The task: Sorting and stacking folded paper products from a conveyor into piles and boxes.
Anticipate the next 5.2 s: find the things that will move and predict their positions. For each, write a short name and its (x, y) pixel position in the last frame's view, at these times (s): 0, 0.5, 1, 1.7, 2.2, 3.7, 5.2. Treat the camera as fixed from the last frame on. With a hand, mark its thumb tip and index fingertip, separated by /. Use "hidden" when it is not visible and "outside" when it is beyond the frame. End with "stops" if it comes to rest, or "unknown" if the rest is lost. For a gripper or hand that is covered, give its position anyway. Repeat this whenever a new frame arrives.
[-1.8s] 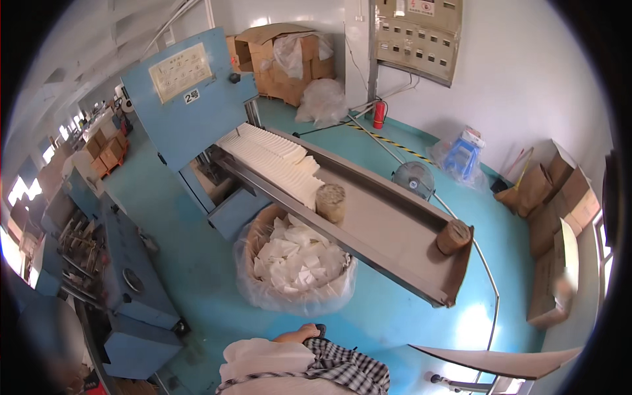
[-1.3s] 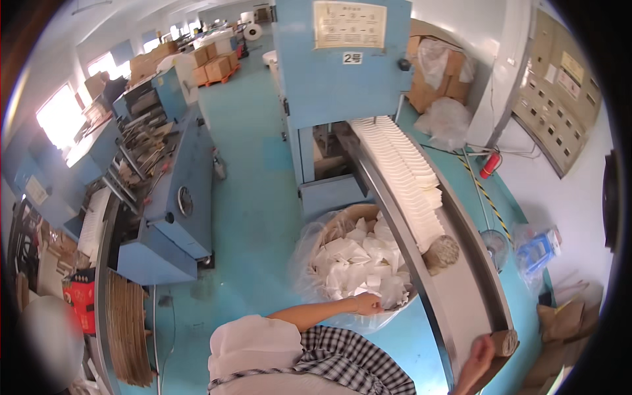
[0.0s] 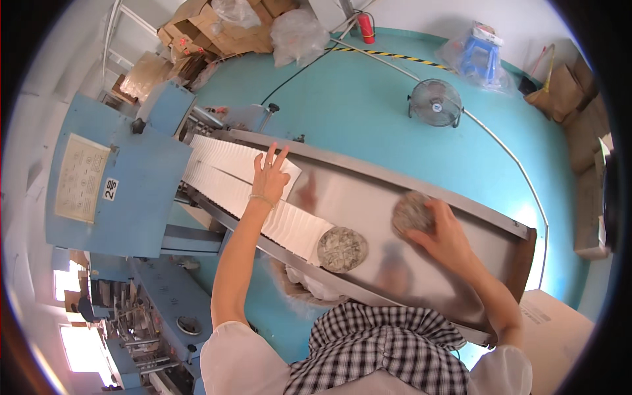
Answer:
brown cylindrical weight: (414, 215) (297, 174) stops
grey cylindrical weight: (342, 249) (343, 248) (422, 219) (422, 219) (422, 219) (422, 219) (259, 205)
long row of folded white napkins: (272, 215) (272, 215) (272, 215) (262, 218) (269, 214) (348, 256) (351, 251)
left hand: (278, 178)/(286, 174) (310, 258)/(311, 234) (340, 251)/(312, 225) (268, 209)/(237, 211) (222, 186)/(209, 193) (295, 196)/(284, 196) (392, 266)/(368, 235)
right hand: (415, 233)/(429, 205) (336, 272)/(336, 232) (374, 243)/(366, 221) (332, 272)/(331, 241) (329, 274)/(332, 244) (391, 287)/(411, 261) (256, 224)/(248, 200)

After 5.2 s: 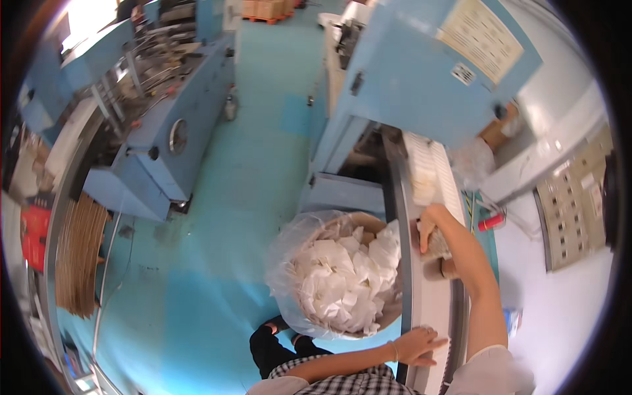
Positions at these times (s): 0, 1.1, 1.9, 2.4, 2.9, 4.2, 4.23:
grey cylindrical weight: (434, 240) (436, 200) (436, 200) (436, 200) hidden hidden hidden
long row of folded white napkins: (432, 331) (417, 384) outside hidden outside outside outside
left hand: (434, 361)/(447, 335) (434, 347)/(443, 325) (432, 380)/(468, 371) unknown
right hand: (406, 234)/(412, 212) outside outside unknown

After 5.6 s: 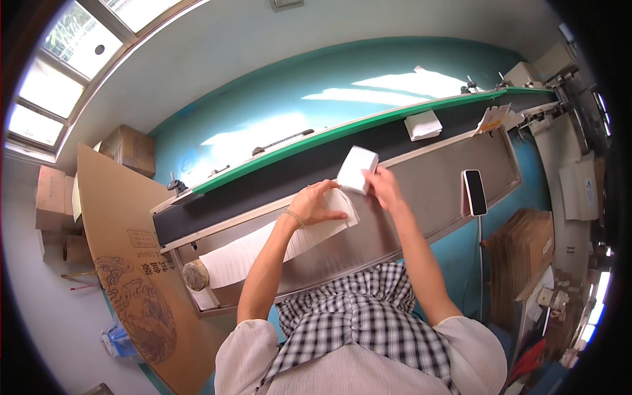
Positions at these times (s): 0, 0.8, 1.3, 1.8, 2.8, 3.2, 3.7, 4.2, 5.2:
long row of folded white napkins: (276, 242) (276, 243) (269, 245) (265, 246) (262, 248) (260, 246) (259, 249) stops
small stack of white napkins: (357, 169) (471, 122) (471, 122) (471, 122) (471, 122) (471, 122) (471, 122) hidden hidden
small stack of white napkins: hidden hidden (335, 185) (422, 129) stops
small stack of white napkins: hidden hidden hidden (281, 214) (416, 149) stops
small stack of white napkins: hidden hidden hidden hidden (300, 221) (297, 227) (434, 131) stops
small stack of white napkins: hidden hidden hidden hidden hidden hidden (279, 235) (285, 223) (372, 158)
left hand: (345, 217)/(334, 189) (338, 224)/(326, 192) (332, 225)/(321, 194) (326, 231)/(316, 190) (319, 233)/(308, 193) (320, 228)/(306, 193) (317, 234)/(303, 191) (315, 232)/(301, 198) (308, 235)/(294, 200)
right hand: (361, 174)/(359, 175) (351, 171)/(347, 175) (346, 189)/(345, 188) (331, 200)/(331, 206) (326, 205)/(326, 210) (325, 203)/(326, 212) (311, 206)/(316, 206) (322, 201)/(320, 195) (312, 210)/(315, 211)

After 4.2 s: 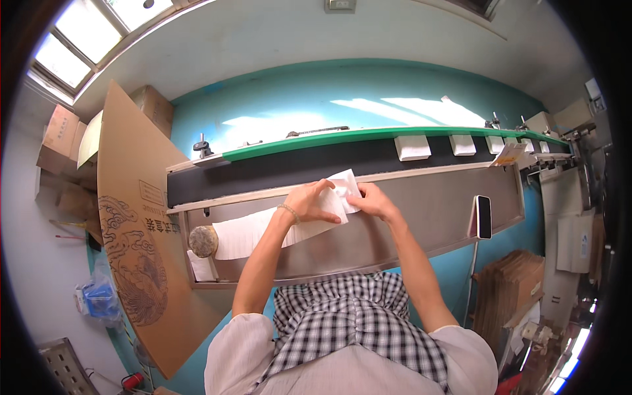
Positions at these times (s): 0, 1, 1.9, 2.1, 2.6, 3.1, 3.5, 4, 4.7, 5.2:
long row of folded white napkins: (278, 227) (274, 229) (271, 228) (272, 230) (269, 230) stops
small stack of white napkins: (346, 190) (452, 140) (452, 140) (452, 140) (452, 140) (452, 140) (452, 140) hidden hidden hidden
small stack of white napkins: hidden (337, 200) (495, 143) stops
small stack of white napkins: hidden hidden (323, 195) (326, 201) (474, 144) stops
small stack of white napkins: hidden hidden hidden hidden (323, 201) (448, 144) stops
small stack of white napkins: hidden hidden hidden hidden hidden hidden (320, 208) (356, 154) (359, 190) (318, 196)
left hand: (338, 222)/(330, 187) (330, 224)/(323, 188) (327, 226)/(320, 185) (324, 226)/(316, 190) (321, 224)/(313, 188) (317, 222)/(308, 190) (312, 226)/(304, 194) (311, 224)/(302, 195) (314, 206)/(306, 196) (308, 204)/(306, 187)
right hand: (347, 195)/(345, 189) (337, 202)/(337, 204) (327, 202)/(328, 200) (335, 205)/(336, 204) (321, 202)/(322, 200) (324, 193)/(326, 194) (325, 204)/(325, 207) (355, 167)/(374, 162) (367, 185)/(373, 157) (316, 205)/(331, 190)

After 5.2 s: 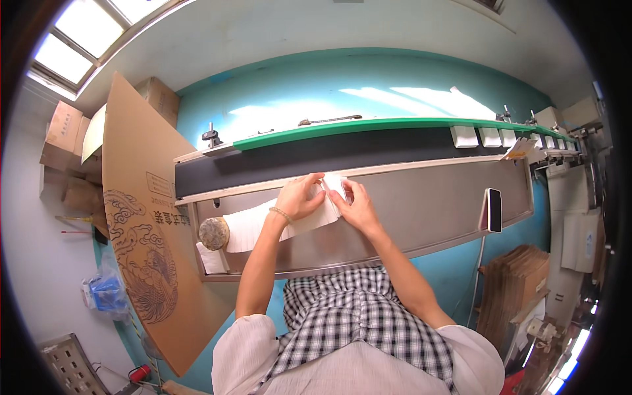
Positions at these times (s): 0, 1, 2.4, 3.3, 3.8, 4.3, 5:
small stack of white napkins: (335, 186) (338, 187) (344, 194) (418, 139) stops
small stack of white napkins: hidden hidden hidden (332, 197) (343, 192) (396, 138) (396, 138)
left hand: (322, 194)/(320, 176) (321, 188)/(322, 173) (321, 192)/(320, 186) (328, 217)/(320, 179) (328, 215)/(317, 188) (326, 214)/(316, 188) (321, 222)/(311, 182)
right hand: (329, 194)/(344, 179) (328, 192)/(333, 190) (340, 196)/(344, 191) (327, 193)/(328, 200) (349, 201)/(354, 189) (385, 156)/(385, 157) (315, 199)/(319, 197)

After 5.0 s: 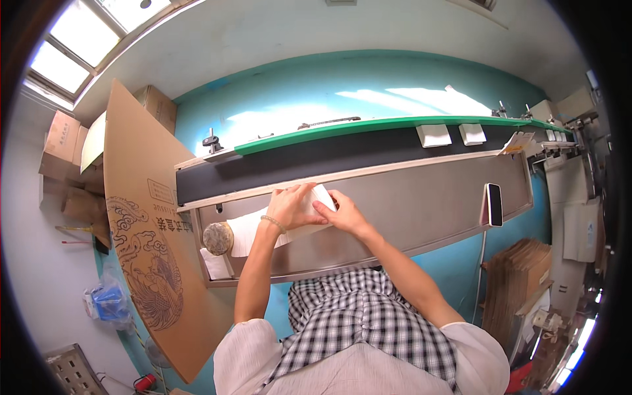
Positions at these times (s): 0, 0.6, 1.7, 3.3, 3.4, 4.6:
small stack of white napkins: (322, 198) (311, 203) (453, 135) stops
small stack of white napkins: hidden hidden hidden (296, 210) (297, 211) (384, 141)
left hand: (325, 223)/(313, 184) (323, 218)/(311, 189) (315, 222)/(304, 193) (303, 235)/(292, 199) (302, 236)/(290, 199) (273, 243)/(245, 240)
right hand: (318, 200)/(322, 199) (328, 194)/(322, 201) (341, 168)/(337, 173) (298, 209)/(301, 208) stops

